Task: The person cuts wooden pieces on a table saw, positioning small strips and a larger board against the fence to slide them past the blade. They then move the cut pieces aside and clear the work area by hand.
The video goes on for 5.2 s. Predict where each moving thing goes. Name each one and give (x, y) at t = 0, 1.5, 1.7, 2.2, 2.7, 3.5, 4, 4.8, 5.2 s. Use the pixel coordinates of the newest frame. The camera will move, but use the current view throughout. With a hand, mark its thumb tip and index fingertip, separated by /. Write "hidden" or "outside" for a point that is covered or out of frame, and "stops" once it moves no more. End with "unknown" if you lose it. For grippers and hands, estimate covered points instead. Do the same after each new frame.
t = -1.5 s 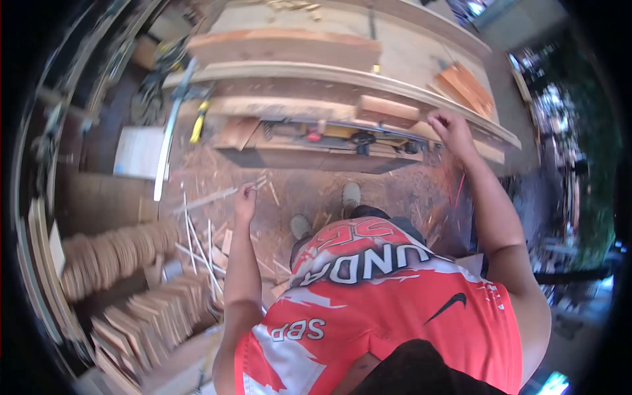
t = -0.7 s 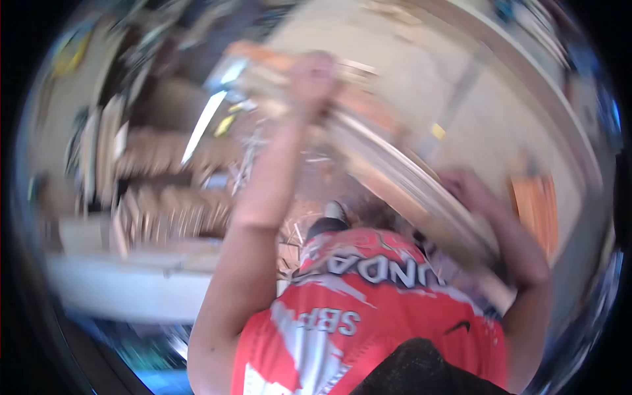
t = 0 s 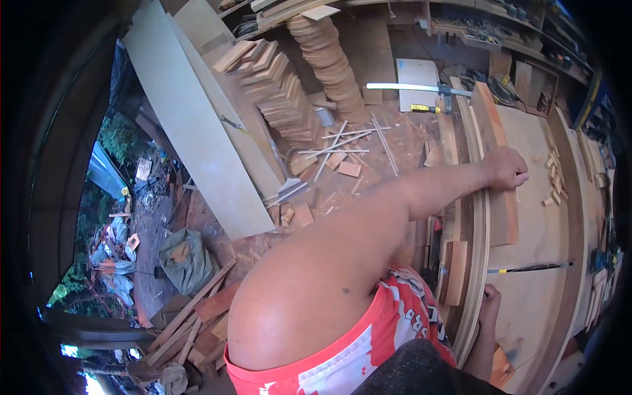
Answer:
plywood crosscut sled: (515, 259) (506, 273) stops
wide orange wooden board: (501, 367) (501, 367) (484, 382) (487, 349) (486, 340) (485, 336) (480, 343) (499, 370) (484, 350)
thin wooden strip: hidden (479, 287) (479, 287) (474, 295) (472, 293) (469, 285) (468, 280) (468, 280) (465, 286)
thin wooden strip: hidden hidden hidden hidden hidden hidden hidden (543, 346) outside
left hand: (523, 176)/(518, 174) (521, 195)/(519, 193) (524, 223)/(526, 222) (479, 309)/(482, 291) (470, 309)/(482, 290) (473, 307)/(482, 286) (529, 187)/(534, 181) (559, 335)/(569, 330) (471, 345)/(480, 367)
right hand: (477, 289)/(475, 287) (505, 308)/(513, 309) (493, 383)/(503, 394) (492, 352)/(507, 358) (489, 343)/(510, 344) (492, 355)/(511, 359) (468, 373)/(484, 385) (506, 369)/(527, 363) outside

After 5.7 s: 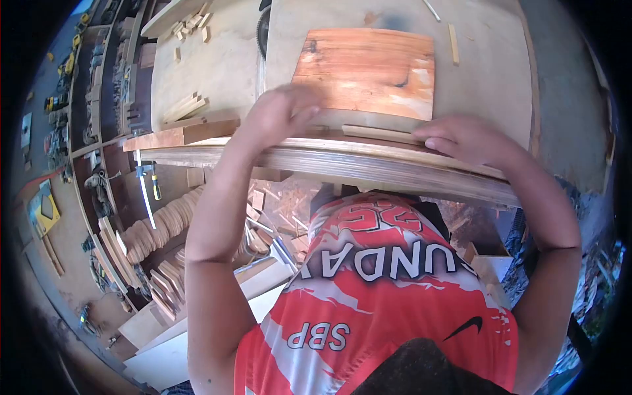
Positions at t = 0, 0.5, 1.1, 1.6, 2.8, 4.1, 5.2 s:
wide orange wooden board: (367, 72) (367, 72) (367, 72) (367, 72) (355, 89) (359, 79) (362, 81)
thin wooden strip: (302, 131) (286, 129) (288, 130) (288, 130) hidden hidden hidden
thin wooden strip: (385, 134) (368, 133) (360, 131) (373, 135) hidden hidden hidden
left hand: (312, 109)/(318, 93) (300, 126)/(305, 124) (302, 127)/(303, 126) (325, 136)/(326, 124) (265, 197)/(267, 195) (296, 192)/(298, 189) (323, 155)/(318, 159)
right hand: (429, 144)/(421, 131) (393, 142)/(399, 128) (387, 154)/(394, 132) (356, 65)/(361, 30) (345, 87)/(353, 44) (349, 86)/(367, 38) (363, 92)/(375, 39)

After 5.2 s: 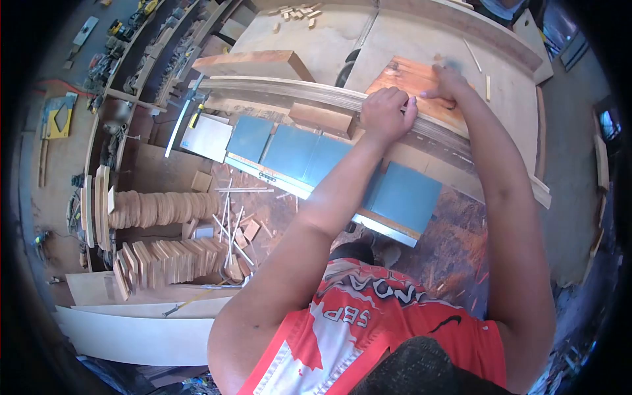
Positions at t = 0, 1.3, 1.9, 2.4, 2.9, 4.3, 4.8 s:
plywood crosscut sled: (360, 59) (351, 72) (352, 67) (343, 70) (348, 77) (353, 73) (353, 73)
wide orange wooden board: (420, 94) (418, 96) (418, 93) (416, 105) (416, 105) (422, 119) (438, 121)
thin wooden strip: hidden hidden hidden hidden hidden (352, 129) (330, 124)
left hand: (412, 96)/(405, 103) (313, 167)/(318, 169) (214, 117)/(214, 118) (229, 67)/(231, 78) (219, 80)/(224, 90) (358, 123)/(356, 128) (356, 124)/(334, 129)
right hand: (423, 95)/(435, 65) (426, 93)/(430, 62) (423, 84)/(434, 68) (417, 150)/(438, 141) (313, 116)/(315, 120) (436, 95)/(451, 98) (460, 105)/(469, 101)

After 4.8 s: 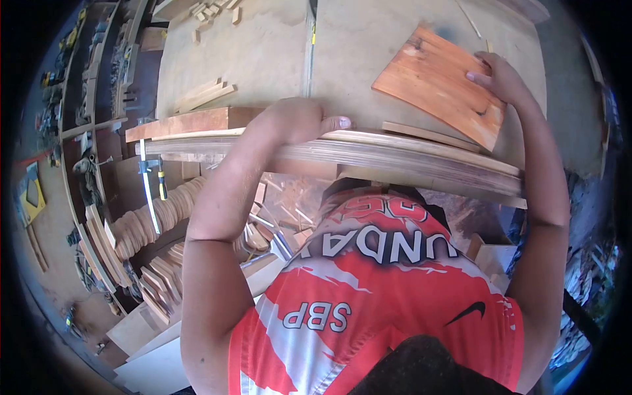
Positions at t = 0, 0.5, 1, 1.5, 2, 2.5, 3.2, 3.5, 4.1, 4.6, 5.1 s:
wide orange wooden board: (442, 87) (444, 78) (444, 78) (437, 85) (406, 90) (411, 92) (409, 92) (415, 91) (416, 90) (413, 90) (410, 88)
thin wooden strip: (432, 135) (423, 135) (394, 130) (405, 133) stops
left hand: (344, 121)/(317, 123) (350, 138)/(335, 123) (361, 145)/(347, 121) (372, 153)/(355, 125) (342, 166)/(337, 131) (323, 171)/(315, 118) (321, 170)/(331, 125) (353, 156)/(346, 122) (354, 128)/(335, 117) (354, 123)/(333, 113) (351, 124)/(328, 115)
right hand: (469, 67)/(478, 59) (429, 130)/(432, 128) (390, 123)/(397, 122) (447, 74)/(458, 47) (409, 81)/(413, 43) (403, 81)/(415, 46) (400, 78)/(415, 45) (398, 76)/(415, 42) stops

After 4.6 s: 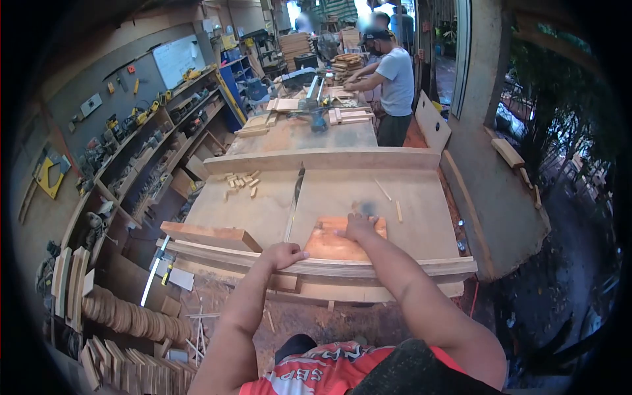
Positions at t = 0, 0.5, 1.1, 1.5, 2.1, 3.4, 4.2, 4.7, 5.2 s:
plywood crosscut sled: (304, 215) (304, 215) (304, 215) (304, 215) (296, 219) (305, 209) (305, 203) (306, 194) (306, 199)
wide orange wooden board: (346, 240) (343, 240) (339, 241) (334, 238) (342, 227) (341, 218) (345, 215) stops
left hand: (307, 252)/(298, 253) (305, 250)/(294, 251) (278, 274)/(278, 264) (292, 269)/(295, 260) (302, 252)/(297, 243) (280, 286)/(281, 288) (347, 226)/(342, 232) (346, 232)/(341, 232) (348, 234)/(342, 230)
right hand: (335, 231)/(352, 213) (336, 232)/(350, 212) (343, 236)/(353, 212) (342, 236)/(349, 212) (343, 219)/(353, 199) (340, 216)/(352, 196) (343, 218)/(353, 195) (351, 215)/(357, 193) (354, 210)/(356, 194)

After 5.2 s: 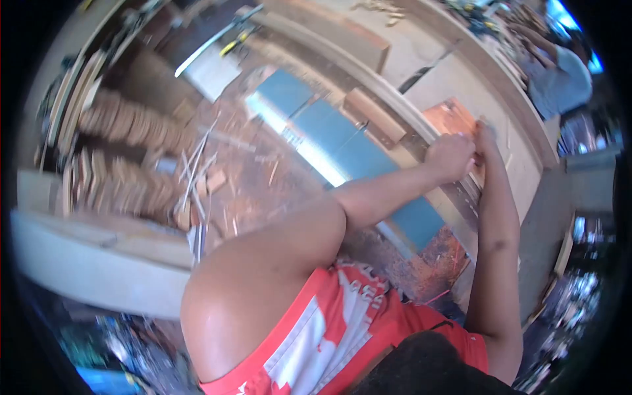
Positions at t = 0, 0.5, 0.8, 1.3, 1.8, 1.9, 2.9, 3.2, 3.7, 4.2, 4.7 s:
plywood crosscut sled: (420, 79) (408, 86) (412, 88) (416, 82) (405, 87) stops
wide orange wooden board: (454, 126) (455, 134) (456, 136) (467, 129) (467, 129) (467, 129) (452, 139) (448, 152) (470, 161) (476, 153) (476, 153)
thin wooden strip: (396, 111) (396, 111) (396, 111) (396, 111) (396, 111) (396, 111) (396, 111) (396, 111) (399, 117) (404, 108) (394, 93)
thin wooden strip: (441, 165) (441, 165) (441, 165) (441, 165) (441, 165) (441, 165) (441, 165) (441, 165) (441, 165) (441, 165) (423, 143)
left hand: (470, 160)/(466, 150) (312, 147)/(315, 155) (302, 121)/(309, 126) outside (336, 8)/(321, 23) (335, 9)/(321, 23) (332, 11)/(319, 22) (388, 49)/(380, 55) (425, 124)/(408, 125) (430, 132)/(416, 127) (441, 156)/(444, 138)
right hand: (465, 133)/(476, 120) (459, 135)/(477, 118) (460, 137)/(477, 119) (467, 160)/(478, 154) (462, 170)/(469, 163) (432, 120)/(428, 120) (453, 85)/(465, 77) (466, 136)/(478, 133) (489, 149)/(495, 152) (487, 170)/(490, 166) (446, 141)/(438, 156)

